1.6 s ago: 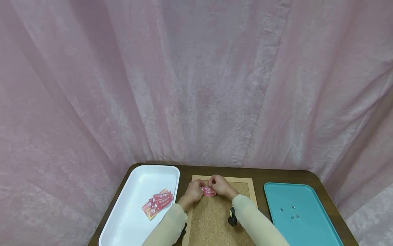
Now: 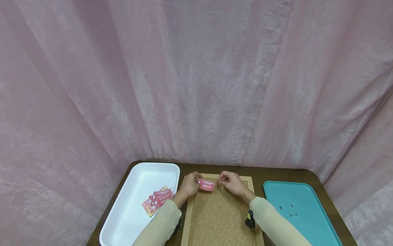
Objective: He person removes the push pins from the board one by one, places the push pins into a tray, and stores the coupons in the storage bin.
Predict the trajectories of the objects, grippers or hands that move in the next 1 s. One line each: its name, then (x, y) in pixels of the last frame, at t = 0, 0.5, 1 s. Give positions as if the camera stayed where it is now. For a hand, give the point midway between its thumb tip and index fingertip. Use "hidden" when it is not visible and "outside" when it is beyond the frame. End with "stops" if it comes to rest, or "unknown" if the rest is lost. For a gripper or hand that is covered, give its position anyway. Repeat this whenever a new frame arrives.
small metal push pin: (219, 181) (226, 182) (233, 182)
right hand: (218, 181) (224, 181) (231, 182)

